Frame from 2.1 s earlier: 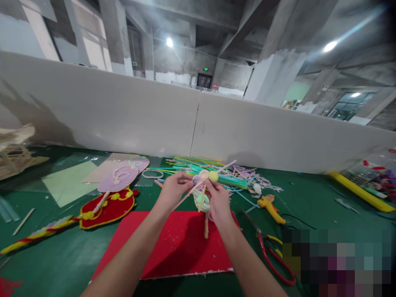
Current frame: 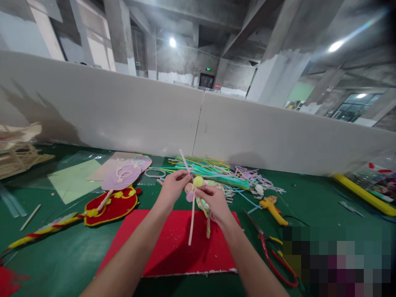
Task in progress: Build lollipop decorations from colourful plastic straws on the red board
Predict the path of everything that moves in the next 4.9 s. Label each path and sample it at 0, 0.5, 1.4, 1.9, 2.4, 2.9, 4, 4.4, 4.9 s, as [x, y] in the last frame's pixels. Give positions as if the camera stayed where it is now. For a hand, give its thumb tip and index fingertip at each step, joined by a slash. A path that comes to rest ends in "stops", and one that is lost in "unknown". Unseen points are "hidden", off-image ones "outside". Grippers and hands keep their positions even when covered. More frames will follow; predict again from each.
bunch of pastel spiral lollipops (yellow, peach, lilac): [194, 187] [196, 186] [199, 186] [199, 185] [199, 186] [200, 185] [212, 201] [211, 203] [209, 207]
left hand: [193, 176]/[193, 177] [192, 175]/[192, 177] [196, 180]/[197, 177] [196, 181]/[197, 180] [196, 183]/[202, 183] [195, 179]/[196, 179] [203, 198]/[202, 189] [211, 211]/[211, 205] [208, 209]/[205, 212]
right hand: [197, 191]/[195, 189] [199, 188]/[197, 186] [200, 187]/[198, 185] [200, 187]/[198, 186] [199, 188]/[198, 189] [202, 186]/[200, 186] [214, 202]/[211, 201] [216, 205]/[211, 202] [214, 208]/[211, 204]

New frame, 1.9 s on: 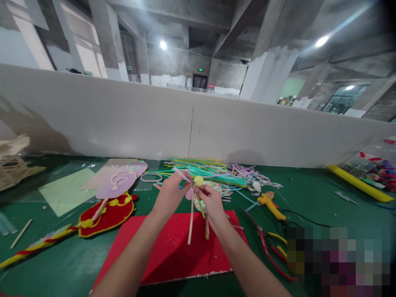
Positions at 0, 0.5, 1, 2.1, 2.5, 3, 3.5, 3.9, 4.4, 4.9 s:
bunch of pastel spiral lollipops (yellow, peach, lilac): [194, 187] [194, 188] [195, 187] [208, 202] [208, 204] [206, 208] [205, 215] [203, 218] [203, 216] [201, 216]
left hand: [191, 183]/[192, 182] [191, 185]/[197, 185] [190, 182]/[191, 181] [199, 200]/[197, 191] [207, 212]/[208, 206] [205, 210]/[203, 213] [206, 219]/[203, 222] [203, 219]/[202, 223] [200, 214]/[202, 217] [196, 213]/[196, 210]
right hand: [196, 188]/[193, 188] [195, 190]/[194, 191] [198, 187]/[196, 187] [211, 203]/[208, 202] [213, 206]/[208, 203] [211, 209]/[208, 205] [214, 210]/[212, 210] [211, 215]/[208, 214] [210, 215]/[208, 213] [210, 215]/[207, 211]

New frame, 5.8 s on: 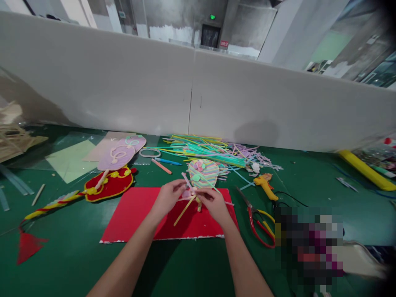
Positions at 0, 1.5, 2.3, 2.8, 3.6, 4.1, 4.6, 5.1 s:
bunch of pastel spiral lollipops (yellow, peach, lilac): [193, 196] [188, 213] [185, 216] [186, 215] [188, 214] stops
left hand: [187, 187]/[190, 184] [183, 209]/[185, 206] [181, 241]/[187, 219] [180, 236]/[187, 217] [176, 233]/[176, 208] [180, 232]/[187, 212] [181, 236]/[188, 214] [176, 226]/[186, 213]
right hand: [201, 196]/[196, 192] [193, 214]/[191, 208] [198, 231]/[191, 216] [199, 213]/[201, 203] [207, 222]/[207, 204] [195, 231]/[191, 213] [200, 225]/[193, 211] [194, 230]/[190, 214]

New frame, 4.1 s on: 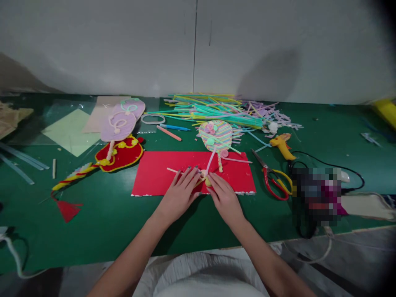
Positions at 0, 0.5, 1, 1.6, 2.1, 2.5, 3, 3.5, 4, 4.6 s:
left hand: [198, 192]/[203, 175] [200, 195]/[204, 177] [193, 187]/[202, 176] [193, 182]/[196, 180] [195, 178]/[198, 174] [198, 188]/[205, 178] [193, 199]/[204, 188] [198, 196]/[204, 187] [197, 189]/[202, 177] [196, 179]/[200, 174]

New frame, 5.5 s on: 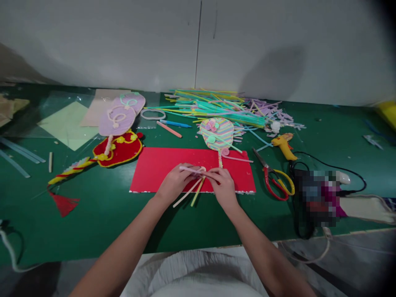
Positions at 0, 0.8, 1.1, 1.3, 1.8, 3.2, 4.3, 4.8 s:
bunch of pastel spiral lollipops (yellow, peach, lilac): [202, 175] [202, 174] [202, 174] [202, 174] [202, 174] [203, 174] [207, 177] [212, 177]
left hand: [195, 177]/[201, 170] [196, 175]/[201, 172] [195, 176]/[202, 173] [195, 176]/[201, 172] [194, 175]/[201, 172] [195, 176]/[200, 172] [202, 175]/[202, 174] [204, 174]/[201, 171]
right hand: [211, 176]/[203, 170] [212, 178]/[201, 173] [210, 177]/[206, 170] [210, 177]/[205, 171] [210, 180]/[200, 173] [220, 185]/[210, 178] [214, 177]/[209, 174] [214, 176]/[210, 176]

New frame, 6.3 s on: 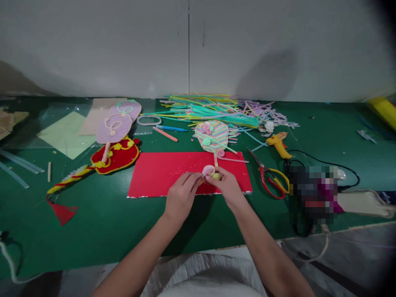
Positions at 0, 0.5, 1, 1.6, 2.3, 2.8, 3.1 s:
bunch of pastel spiral lollipops (yellow, peach, lilac): [210, 174] [208, 174] [207, 172] [207, 173] [208, 172] [202, 176] [203, 177]
left hand: [200, 182]/[203, 175] [199, 180]/[201, 176] [199, 180]/[200, 176] [197, 183]/[200, 177] [198, 184]/[201, 178] [196, 172]/[197, 172] [198, 174]/[198, 174]

